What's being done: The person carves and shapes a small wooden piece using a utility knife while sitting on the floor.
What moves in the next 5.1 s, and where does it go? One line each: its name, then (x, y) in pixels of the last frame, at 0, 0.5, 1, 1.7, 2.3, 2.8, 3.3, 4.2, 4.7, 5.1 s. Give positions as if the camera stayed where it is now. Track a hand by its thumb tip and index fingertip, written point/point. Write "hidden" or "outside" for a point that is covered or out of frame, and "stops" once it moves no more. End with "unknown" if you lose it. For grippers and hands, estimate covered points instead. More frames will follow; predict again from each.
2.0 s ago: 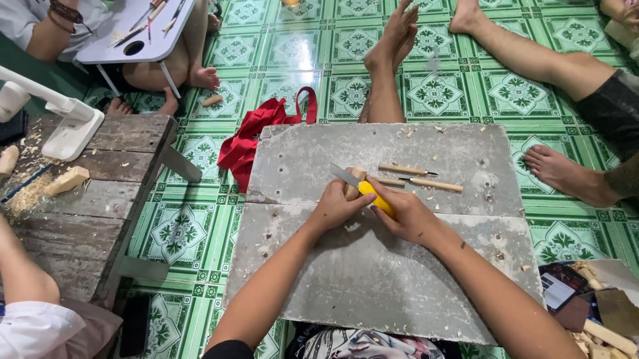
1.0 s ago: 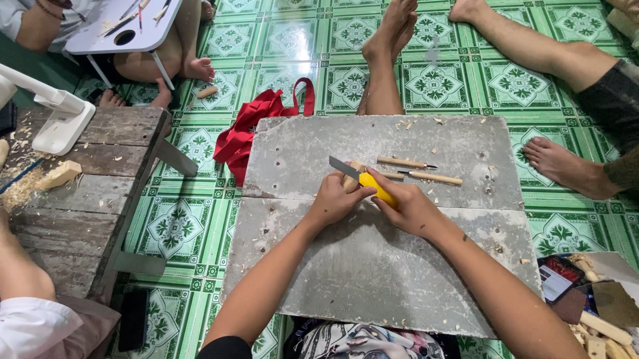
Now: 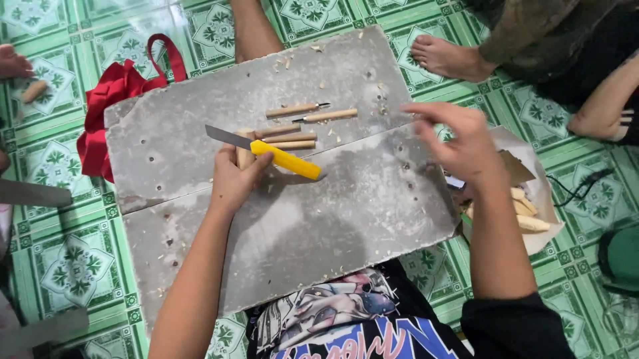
yellow utility knife: (264, 151) (295, 139) (301, 141) (295, 142) (287, 149) (269, 164) (276, 180) (256, 165) (260, 163) (252, 176)
small wooden carving piece: (246, 150) (278, 134) (286, 136) (278, 139) (277, 150) (266, 159) (267, 173) (247, 167) stops
left hand: (273, 155)/(259, 138) (304, 143)/(293, 128) (308, 143)/(303, 132) (300, 150)/(290, 140) (295, 158)/(285, 153) (286, 176)/(280, 160) (283, 192)/(281, 168) (271, 174)/(256, 172) (272, 171)/(256, 164) (272, 180)/(264, 155)
right hand: (419, 123)/(403, 109) (492, 191)/(491, 173) (497, 195)/(498, 174) (514, 168)/(519, 140) (312, 194)/(290, 153) (299, 186)/(270, 162) (300, 201)/(275, 178) (277, 183)/(254, 162) (278, 186)/(255, 156) (277, 189)/(251, 171)

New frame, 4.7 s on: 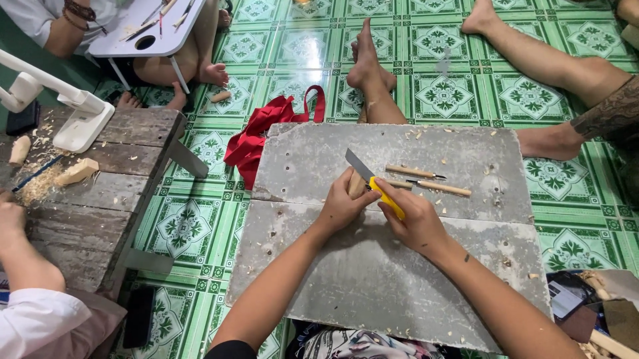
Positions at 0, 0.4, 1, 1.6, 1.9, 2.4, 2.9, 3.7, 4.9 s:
left hand: (383, 193)/(365, 185) (382, 201)/(377, 178) (388, 193)/(366, 174) (385, 194)/(368, 184) (385, 198)/(366, 168) (384, 199)/(364, 180) (382, 197)/(370, 179) stops

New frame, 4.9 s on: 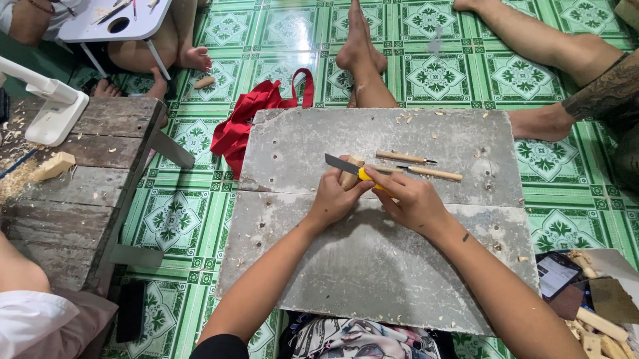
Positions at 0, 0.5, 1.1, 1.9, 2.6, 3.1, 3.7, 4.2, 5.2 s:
yellow utility knife: (363, 174) (373, 163) (381, 161) (364, 175) stops
left hand: (375, 185)/(361, 167) (359, 170)/(353, 159) (364, 179)/(352, 155) (375, 184)/(365, 155) (371, 183)/(363, 179) (371, 180)/(356, 183) (375, 178)/(362, 163) (372, 182)/(358, 175) (372, 181)/(357, 157)
right hand: (378, 188)/(365, 169) (382, 185)/(375, 155) (392, 179)/(384, 148) (376, 194)/(370, 166) (379, 190)/(372, 165) (378, 190)/(373, 162) (376, 190)/(372, 163) stops

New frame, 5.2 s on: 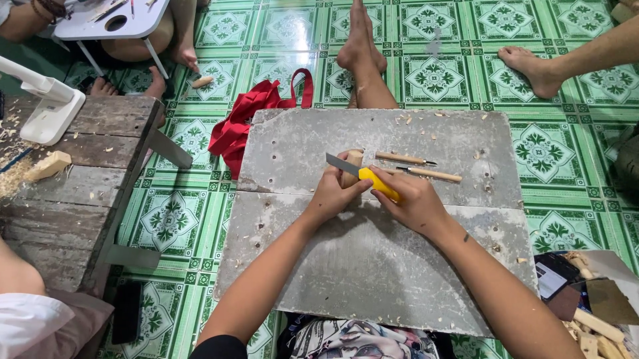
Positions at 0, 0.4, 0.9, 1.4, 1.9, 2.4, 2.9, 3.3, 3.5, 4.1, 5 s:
yellow utility knife: (364, 174) (366, 173) (367, 171) (369, 172) (366, 171) (367, 172) (368, 168) (365, 171) (371, 159) (363, 177) (368, 170)
left hand: (373, 182)/(357, 158) (370, 185)/(360, 170) (373, 180)/(359, 176) (376, 179)/(357, 175) (371, 181)/(359, 166) (373, 178)/(360, 180) (372, 173)/(356, 179) (369, 176)/(354, 181) (366, 166)/(353, 167) (372, 188)/(360, 176) (376, 182)/(355, 171)
right hand: (376, 194)/(372, 168) (378, 193)/(373, 167) (378, 191)/(374, 164) (379, 193)/(375, 163) (379, 193)/(374, 165) (380, 192)/(375, 165) (381, 185)/(375, 160) (378, 188)/(373, 162) (378, 183)/(378, 153) (374, 195)/(370, 169) (374, 192)/(373, 162)

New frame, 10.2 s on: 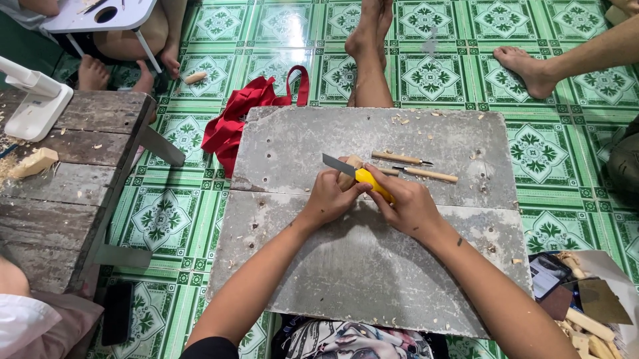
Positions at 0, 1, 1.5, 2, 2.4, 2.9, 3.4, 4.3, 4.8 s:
yellow utility knife: (361, 176) (370, 163) (363, 175) (361, 178) (362, 175) (364, 176) (371, 166) (373, 163) (388, 159)
left hand: (368, 186)/(359, 170) (374, 175)/(357, 171) (369, 186)/(355, 176) (371, 192)/(362, 174) (367, 190)/(358, 177) (373, 188)/(365, 169) (376, 179)/(356, 176) (374, 173)/(357, 171) (372, 183)/(368, 164)
right hand: (374, 194)/(366, 164) (375, 185)/(374, 157) (372, 192)/(370, 163) (373, 195)/(368, 166) (375, 192)/(370, 165) (376, 194)/(370, 167) (378, 187)/(377, 160) (376, 185)/(379, 157) (389, 178)/(387, 155)

